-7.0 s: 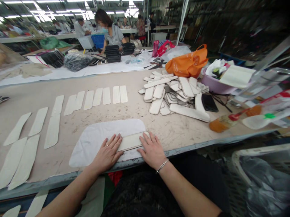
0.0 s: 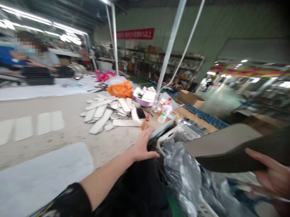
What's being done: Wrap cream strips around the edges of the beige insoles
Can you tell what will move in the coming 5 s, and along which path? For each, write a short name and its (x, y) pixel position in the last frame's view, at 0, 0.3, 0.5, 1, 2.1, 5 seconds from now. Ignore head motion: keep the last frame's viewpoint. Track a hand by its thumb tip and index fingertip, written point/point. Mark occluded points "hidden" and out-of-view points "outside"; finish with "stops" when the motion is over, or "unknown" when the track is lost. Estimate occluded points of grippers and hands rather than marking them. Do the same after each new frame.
stack of beige insoles: hidden (124, 135) (93, 141) (85, 144) (87, 139) (87, 139)
stack of beige insoles: hidden (143, 134) (113, 142) (129, 121) (94, 155) (113, 143)
left hand: (157, 157)/(152, 130) (119, 148)/(122, 140) (89, 150)/(93, 144) (77, 150)/(83, 144) (77, 169)/(78, 157) outside

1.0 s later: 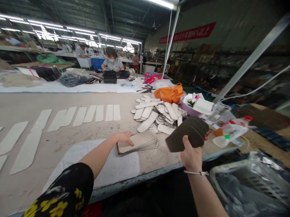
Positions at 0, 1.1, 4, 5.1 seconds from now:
stack of beige insoles: (187, 134) (142, 156) (162, 152) (162, 152)
beige insole: hidden hidden (92, 162) (95, 167)
cream strip: hidden outside (76, 181) (89, 166)
left hand: (132, 146)/(135, 140) (131, 165)/(133, 153) (29, 202)/(31, 199) (63, 178)/(61, 174)
right hand: (184, 137)/(183, 132) (152, 164)/(154, 147) (118, 163)/(118, 165) (119, 159)/(122, 156)

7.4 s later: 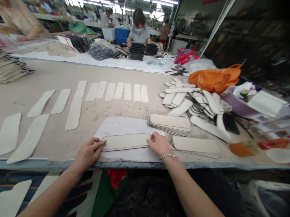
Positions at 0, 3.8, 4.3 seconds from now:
left hand: (104, 146)/(106, 143) (113, 150)/(114, 136) (94, 141)/(95, 137)
right hand: (150, 139)/(152, 139) (180, 129)/(181, 120) (160, 147)/(153, 142)

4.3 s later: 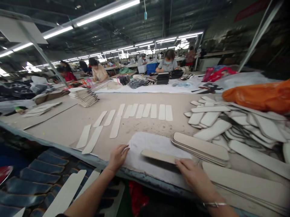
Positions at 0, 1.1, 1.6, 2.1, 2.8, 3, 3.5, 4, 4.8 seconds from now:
beige insole: (164, 158) (173, 173) (184, 183) (184, 183) (163, 165) (162, 166) (161, 166) (162, 167) (157, 168)
cream strip: (115, 127) hidden (147, 165) (156, 167) stops
right hand: (185, 168)/(176, 161) (188, 167)/(183, 161) (185, 173)/(181, 175) (184, 170)/(184, 174) stops

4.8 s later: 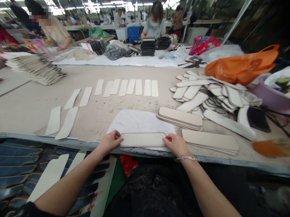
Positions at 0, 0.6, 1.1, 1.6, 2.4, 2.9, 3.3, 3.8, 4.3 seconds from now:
beige insole: (143, 140) (144, 139) (143, 141) (142, 140) (144, 138) (147, 140) (209, 83) hidden hidden
cream strip: (143, 139) (143, 139) (142, 140) (142, 140) (143, 138) (146, 140) (209, 83) hidden hidden
beige insole: hidden hidden hidden hidden hidden hidden hidden (182, 115) (151, 140)
cream strip: (68, 123) (68, 123) (68, 123) (68, 123) (68, 123) (68, 123) (68, 123) (68, 123) (61, 124)
left hand: (122, 139)/(120, 138) (123, 139)/(120, 137) (129, 140)/(129, 133) (149, 150)/(147, 134) (130, 150)/(130, 134) unknown
right hand: (166, 138)/(166, 141) (131, 153)/(136, 135) (150, 148)/(155, 132) (153, 147)/(155, 133) (149, 147)/(154, 132) (165, 133)/(164, 135) (199, 118)/(205, 109) (188, 126)/(184, 123) (167, 150)/(159, 148)

